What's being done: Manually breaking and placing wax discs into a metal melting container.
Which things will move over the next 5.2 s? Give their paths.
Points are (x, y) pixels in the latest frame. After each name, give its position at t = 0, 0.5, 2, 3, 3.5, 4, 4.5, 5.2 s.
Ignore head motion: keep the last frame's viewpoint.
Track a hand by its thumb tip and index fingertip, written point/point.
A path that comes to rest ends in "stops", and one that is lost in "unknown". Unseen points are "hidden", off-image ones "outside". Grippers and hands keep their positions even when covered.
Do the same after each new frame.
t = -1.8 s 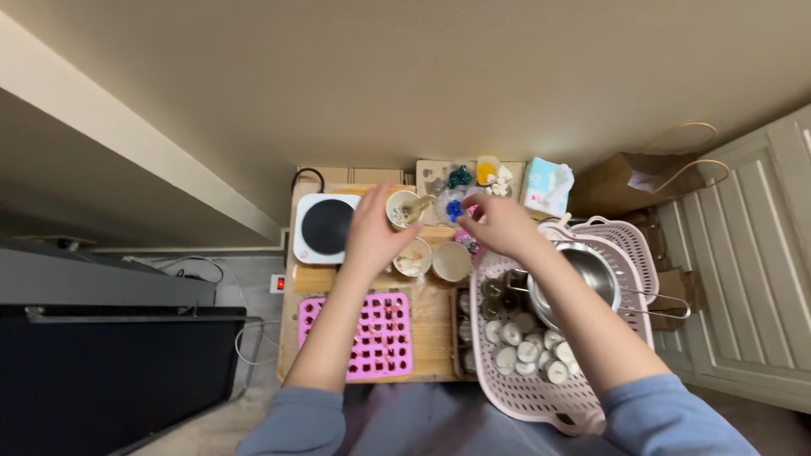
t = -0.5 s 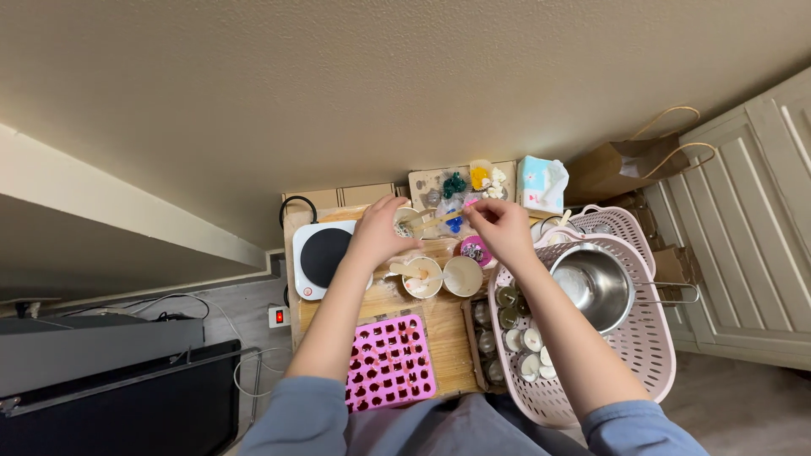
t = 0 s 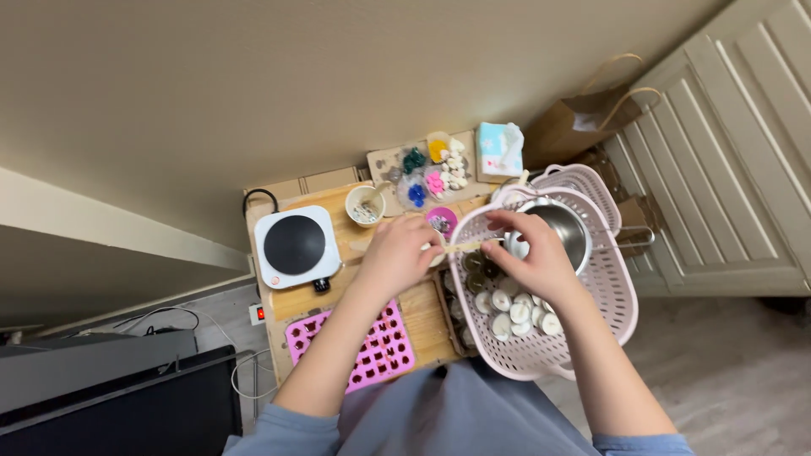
wooden craft stick: (464, 247) (469, 283) (463, 277) (452, 311) (452, 310) (451, 308) (452, 303) (454, 300)
left hand: (439, 251)/(434, 244) (410, 294)/(420, 280) (460, 323)/(458, 289) (444, 306)/(438, 289) (443, 304)/(438, 290) (446, 302)/(439, 287) (455, 303)/(445, 290) (449, 301)/(445, 282)
right hand: (490, 242)/(492, 219) (486, 292)/(482, 295) (480, 284)/(468, 309) (472, 320)/(469, 317) (469, 316)/(466, 317) (465, 313)/(463, 312) (468, 310)/(461, 308) (469, 308)/(465, 300)

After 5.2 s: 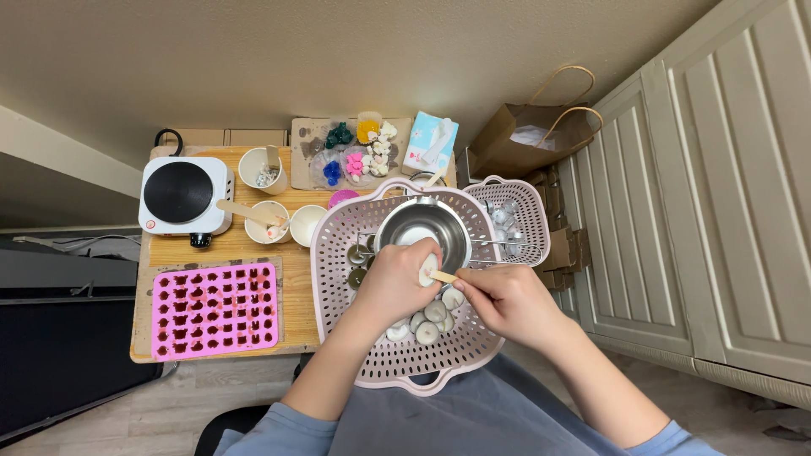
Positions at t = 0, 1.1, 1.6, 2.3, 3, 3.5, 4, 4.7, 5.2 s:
wooden craft stick: (445, 276) (451, 268) (444, 271) (451, 271) (446, 262) (441, 261) (437, 255) stops
tealight in aluminum cup: (428, 270) (429, 258) (431, 260) (440, 264) (433, 263) (430, 260) (426, 254) (423, 260) (425, 261)
left hand: (439, 278)/(436, 260) (446, 242)/(444, 251) (425, 237)/(437, 264) (438, 246)/(456, 264) (434, 237)/(442, 261) (427, 236)/(440, 260) (415, 229)/(431, 248) (424, 238)/(427, 266) (430, 241)/(430, 266)
right hand: (459, 284)/(455, 276) (464, 278)/(460, 275) (453, 278)/(452, 273) (465, 275)/(458, 276) (462, 270)/(458, 264) (458, 269)/(450, 267) (448, 262)/(437, 268) (447, 263)/(442, 258) (444, 261)/(442, 258)

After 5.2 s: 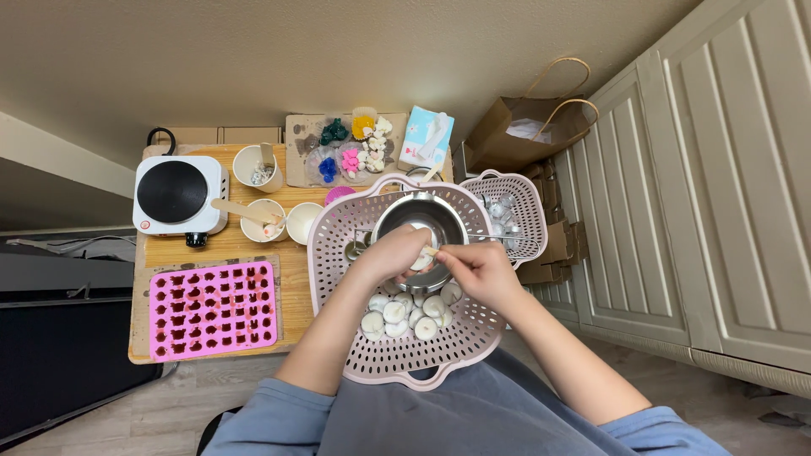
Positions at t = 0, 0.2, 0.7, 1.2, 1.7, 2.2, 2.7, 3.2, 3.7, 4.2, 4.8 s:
wooden craft stick: (432, 252) (433, 252) (437, 244) (441, 240) (437, 235) (441, 240) (436, 235) (435, 245) (436, 242) (432, 250) (439, 238)
tealight in aluminum cup: (422, 258) (425, 258) (423, 251) (420, 242) (416, 233) (413, 232) (416, 232) (418, 235) (415, 235) (422, 247) (423, 244)
left hand: (426, 239)/(427, 263) (427, 237)/(435, 261) (429, 232)/(419, 252) (427, 229)/(419, 235) (420, 236)/(417, 223) (406, 221)/(425, 222) (407, 209)/(427, 228) (411, 207)/(430, 238) (407, 207)/(428, 235) (420, 222)/(426, 234) (420, 217)/(435, 239)
right hand: (441, 259)/(438, 255) (444, 257)/(438, 261) (444, 253)/(443, 244) (448, 250)/(448, 237) (457, 249)/(453, 234) (458, 249)/(460, 243) (448, 248)/(447, 239) (445, 257)/(440, 244) (449, 256)/(446, 247) (446, 260)/(443, 248) (461, 258)/(452, 242)

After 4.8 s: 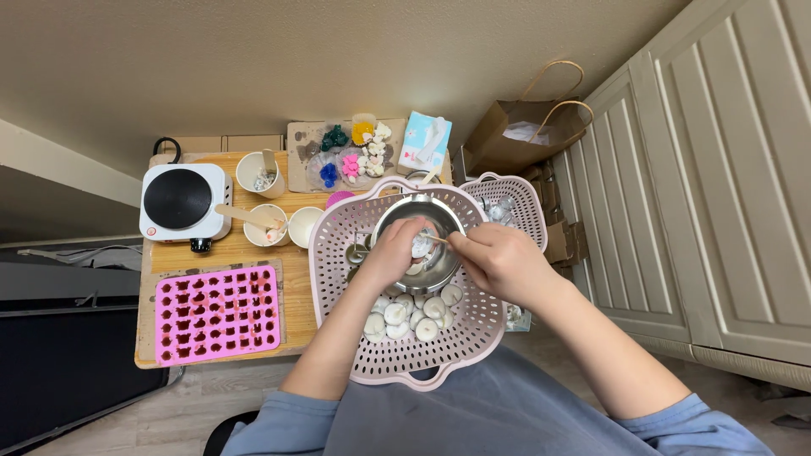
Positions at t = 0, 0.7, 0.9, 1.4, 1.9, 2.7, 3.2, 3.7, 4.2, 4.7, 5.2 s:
wooden craft stick: (436, 238) (432, 245) (436, 241) (437, 244) (429, 247) (431, 254) (429, 252) (421, 258) (441, 243) (440, 261) (441, 253)
tealight in aluminum cup: (421, 244) (418, 236) (420, 237) (424, 231) (421, 228) (389, 239) (412, 239) (415, 235) (397, 230) (385, 236) (348, 222)
left hand: (418, 217)/(433, 240) (415, 210)/(429, 240) (417, 209)/(431, 240) (417, 209)/(425, 232) (409, 209)/(425, 220) (359, 205)/(401, 231) (393, 215)/(423, 234) (393, 216)/(421, 231) (366, 207)/(403, 218) (358, 207)/(394, 225) (334, 219)/(349, 204)
right hand: (458, 257)/(449, 242) (457, 257)/(449, 241) (456, 256)/(449, 240) (452, 254)/(447, 248) (447, 252)/(435, 261) (443, 262)/(446, 257) (446, 262)/(447, 255) (440, 264)/(429, 271) (464, 253)/(450, 260) (445, 269)/(450, 266) (462, 279)/(453, 256)

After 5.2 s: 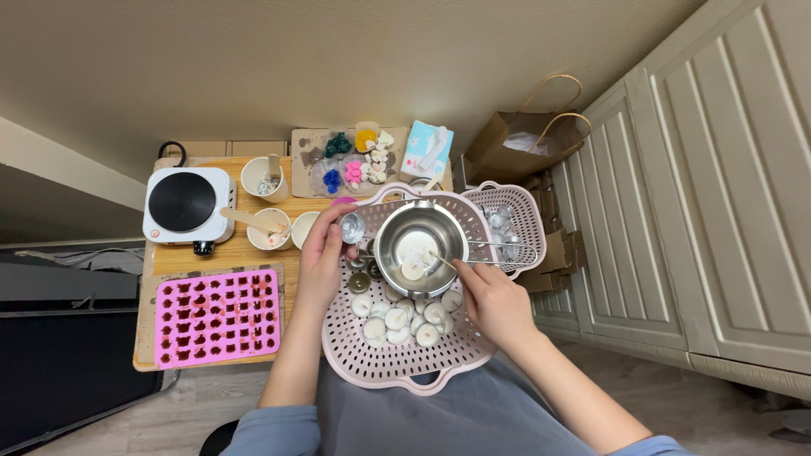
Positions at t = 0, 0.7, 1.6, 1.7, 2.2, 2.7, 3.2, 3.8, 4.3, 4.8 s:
wooden craft stick: (442, 260) (448, 261) (453, 267) (452, 267) (451, 267) (457, 245) (461, 228) (442, 250) (452, 258) (449, 271)
tealight in aluminum cup: (351, 228) hidden hidden (353, 257) stops
left hand: (337, 224)/(352, 210) (323, 262)/(315, 255) (363, 298)/(360, 285) (359, 286)/(356, 270) (360, 290)/(362, 282) (361, 302)/(366, 297) (358, 320)/(366, 299) (428, 292)/(429, 261) (440, 290)/(432, 263) (435, 278)/(427, 262)
right hand: (463, 286)/(454, 263) (474, 284)/(465, 264) (474, 285)/(466, 268) (474, 284)/(466, 267) (473, 282)/(465, 267) (478, 265)/(472, 250) (481, 246)/(474, 232) (457, 270)/(439, 263) (479, 273)/(470, 264) (476, 280)/(472, 269)

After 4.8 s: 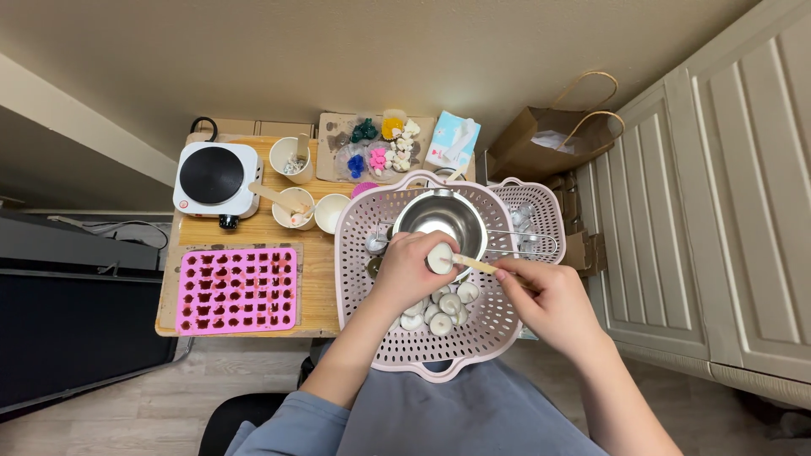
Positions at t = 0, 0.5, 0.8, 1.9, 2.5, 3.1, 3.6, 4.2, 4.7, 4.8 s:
wooden craft stick: (474, 263) (471, 269) (469, 268) (469, 262) (486, 253) (495, 230) (485, 227) (467, 229) (468, 239) (480, 240)
tealight in aluminum cup: (441, 258) (450, 259) (451, 259) (452, 249) (448, 240) (451, 253) (449, 256) (447, 258) stops
left hand: (459, 269)/(452, 253) (466, 265)/(459, 253) (457, 265)/(457, 251) (440, 227)/(461, 249) (440, 235)/(456, 231) (461, 266)/(452, 235) (453, 270)/(444, 238) (448, 272)/(445, 246) stops
right hand: (502, 274)/(498, 264) (494, 280)/(490, 278) (489, 277)/(483, 270) (490, 269)/(482, 266) (509, 263)/(503, 263) (465, 258)/(492, 260) (456, 259)/(480, 257) (451, 260)/(473, 263) (453, 262)/(474, 268) (457, 260)/(481, 266)

